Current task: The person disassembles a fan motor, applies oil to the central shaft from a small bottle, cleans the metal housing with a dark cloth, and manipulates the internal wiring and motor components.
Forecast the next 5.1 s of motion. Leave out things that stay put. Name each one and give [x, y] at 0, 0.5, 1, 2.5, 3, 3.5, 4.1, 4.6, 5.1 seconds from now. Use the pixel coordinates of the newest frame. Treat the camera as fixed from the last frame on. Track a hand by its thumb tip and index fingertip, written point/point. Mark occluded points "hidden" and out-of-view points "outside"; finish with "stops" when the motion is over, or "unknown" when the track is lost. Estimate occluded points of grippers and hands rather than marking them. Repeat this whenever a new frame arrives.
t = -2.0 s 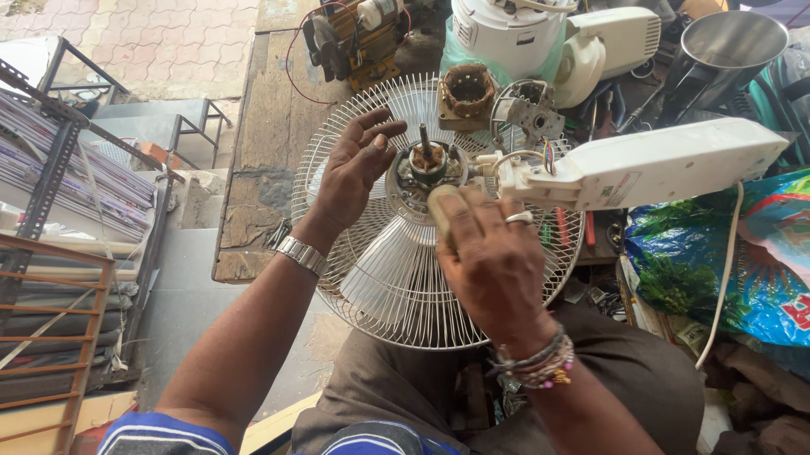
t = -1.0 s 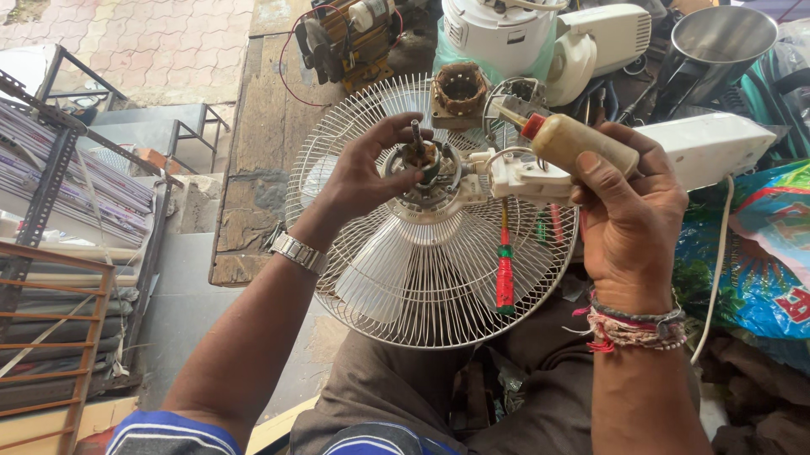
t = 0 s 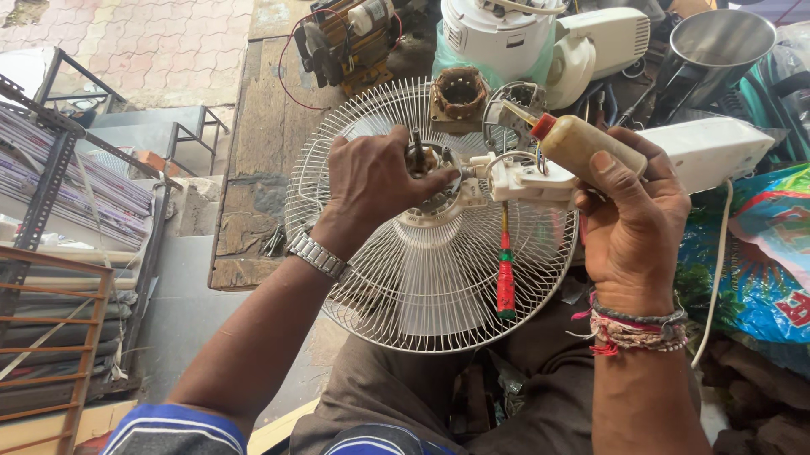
left hand: [456, 179]/[402, 168] [435, 187]/[419, 154] [418, 219]/[395, 112] [418, 217]/[405, 123] [429, 190]/[417, 148] [433, 179]/[424, 147] [423, 191]/[429, 132] [452, 196]/[404, 107] [436, 201]/[421, 117]

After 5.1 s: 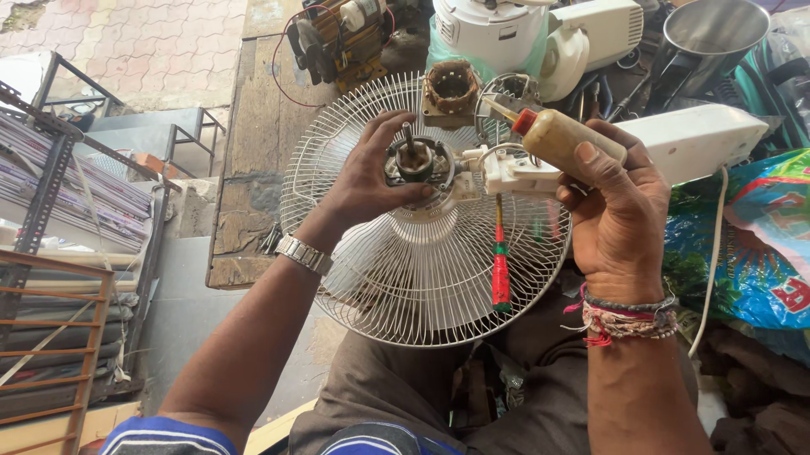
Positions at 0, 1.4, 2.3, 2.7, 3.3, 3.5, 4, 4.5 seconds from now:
small oil bottle with red cap: [567, 144] [558, 146] [472, 188] [472, 177] [466, 161] [467, 161] [470, 161] [506, 153]
left hand: [430, 199]/[413, 115] [430, 173]/[414, 153] [387, 131]/[402, 118] [407, 175]/[412, 135] [403, 178]/[409, 137] [403, 178]/[410, 138] [400, 179]/[409, 138] [404, 172]/[408, 132]
right hand: [591, 150]/[595, 125] [577, 155]/[586, 129] [454, 202]/[478, 160] [456, 193]/[479, 153] [451, 175]/[469, 135] [452, 174]/[470, 134] [454, 174]/[473, 136] [497, 157]/[517, 125]

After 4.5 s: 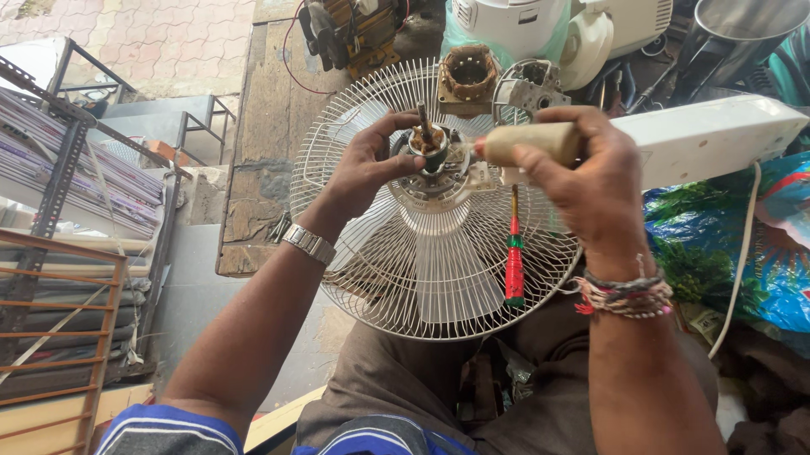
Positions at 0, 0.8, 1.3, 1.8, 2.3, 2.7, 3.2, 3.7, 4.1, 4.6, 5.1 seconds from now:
small oil bottle with red cap: [528, 145] [582, 134] [579, 139] [599, 130] [518, 156] [504, 157] [502, 158] [497, 166] [497, 167] [501, 164] [544, 141]
left hand: [420, 164]/[425, 123] [437, 182]/[430, 126] [444, 173]/[409, 142] [446, 179]/[415, 134] [453, 178]/[415, 133] [453, 177]/[417, 137] [451, 178]/[418, 142] [450, 177]/[421, 144] [449, 177]/[420, 143] [451, 179]/[422, 144] [443, 174]/[414, 124]
right hand: [519, 149]/[540, 117] [589, 139]/[610, 113] [583, 144]/[604, 115] [619, 134]/[628, 110] [510, 175]/[537, 133] [490, 178]/[525, 134] [487, 180]/[519, 140] [485, 186]/[514, 145] [480, 191]/[508, 146] [485, 187]/[514, 144] [534, 161]/[571, 123]

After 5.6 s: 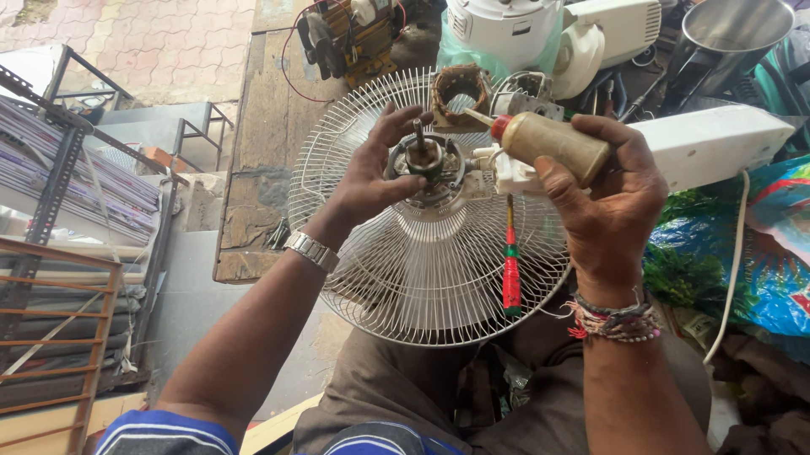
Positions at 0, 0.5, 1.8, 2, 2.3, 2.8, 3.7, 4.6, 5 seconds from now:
small oil bottle with red cap: [551, 147] [607, 131] [614, 135] [612, 135] [612, 135] [610, 135] stops
left hand: [425, 187]/[416, 105] [446, 177]/[416, 141] [409, 181]/[413, 91] [415, 203]/[392, 93] [415, 207]/[398, 108] [418, 208]/[408, 118] [418, 208]/[411, 125] [418, 199]/[414, 129] [446, 195]/[430, 146]
right hand: [545, 163]/[581, 125] [647, 141]/[637, 111] [655, 143]/[642, 113] [655, 143]/[642, 113] [655, 143]/[641, 112] [651, 143]/[636, 114] stops

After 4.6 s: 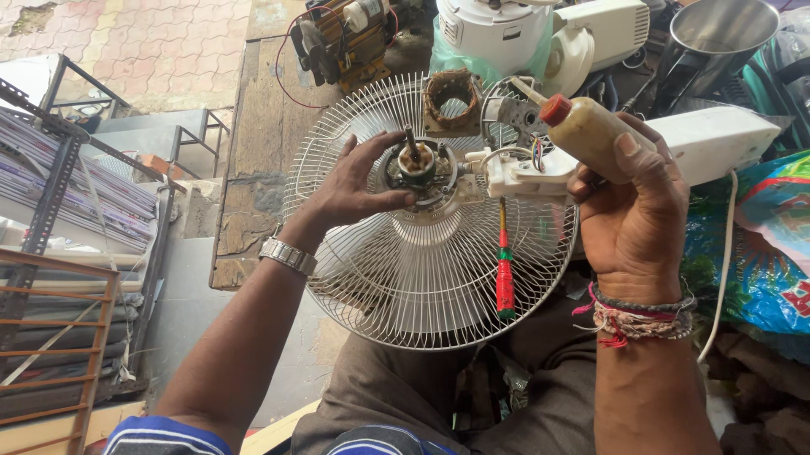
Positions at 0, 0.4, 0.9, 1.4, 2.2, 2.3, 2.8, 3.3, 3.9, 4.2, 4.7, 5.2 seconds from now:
small oil bottle with red cap: [592, 136] [589, 138] [587, 137] [586, 141] [589, 139] [589, 140] [520, 166] [330, 128] [263, 191] stops
left hand: [408, 203]/[403, 133] [436, 198]/[420, 149] [432, 190]/[419, 152] [434, 185]/[422, 151] [430, 189]/[417, 145] [436, 184]/[409, 153] [468, 230]/[446, 163] [344, 152]/[317, 114] [285, 202]/[253, 185] [246, 181]/[168, 166] [411, 114]/[400, 47] [458, 146]/[476, 35]
right hand: [631, 144]/[618, 116] [630, 144]/[617, 115] [629, 143]/[615, 114] [623, 147]/[610, 118] [625, 145]/[614, 118] [625, 145]/[613, 119] [560, 176]/[543, 142] [487, 224]/[484, 185] [521, 202]/[520, 174] [567, 172]/[568, 154] [583, 154]/[591, 151] [585, 145]/[594, 143]

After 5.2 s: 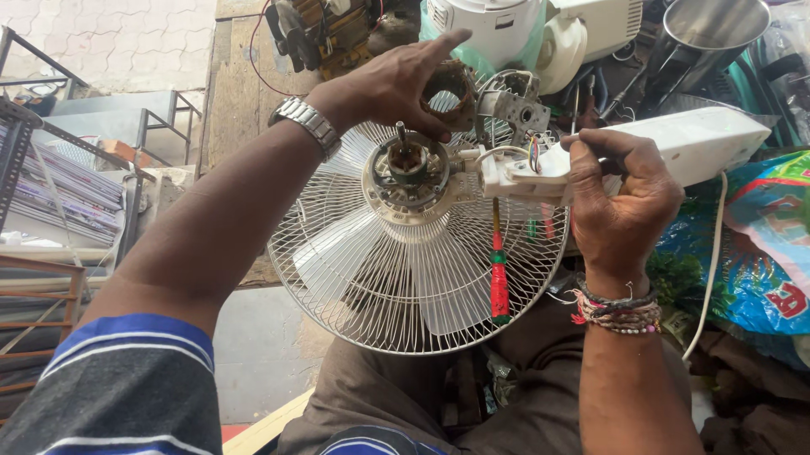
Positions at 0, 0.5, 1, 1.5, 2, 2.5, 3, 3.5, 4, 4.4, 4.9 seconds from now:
square stator with copper windings: [447, 97] [448, 94] [468, 55] [404, 190] [440, 209] [467, 207] [464, 180] [420, 139] [404, 138] [389, 125] [394, 149]
round metal motor end cover: [514, 106] [514, 106] [537, 122] [523, 138] [564, 254] [523, 258] [523, 258] [523, 258] [502, 249] [487, 256] [455, 279]
left hand: [446, 142]/[465, 28] [453, 132]/[471, 18] [469, 101]/outside [417, 241]/[397, 107] [442, 247]/[488, 139] [449, 251]/[546, 138] [463, 238]/[440, 105] [434, 194]/[373, 63] [416, 191]/[350, 70] [402, 178]/[338, 49] [400, 194]/[359, 80]
right hand: [576, 144]/[585, 142] [572, 143]/[583, 140] [544, 154]/[611, 96] [539, 179]/[555, 158] [535, 188]/[542, 141] [500, 207]/[489, 165] [497, 192]/[500, 151] [528, 218]/[553, 205] [514, 257]/[537, 254] [509, 260]/[543, 270] [477, 280]/[502, 286]

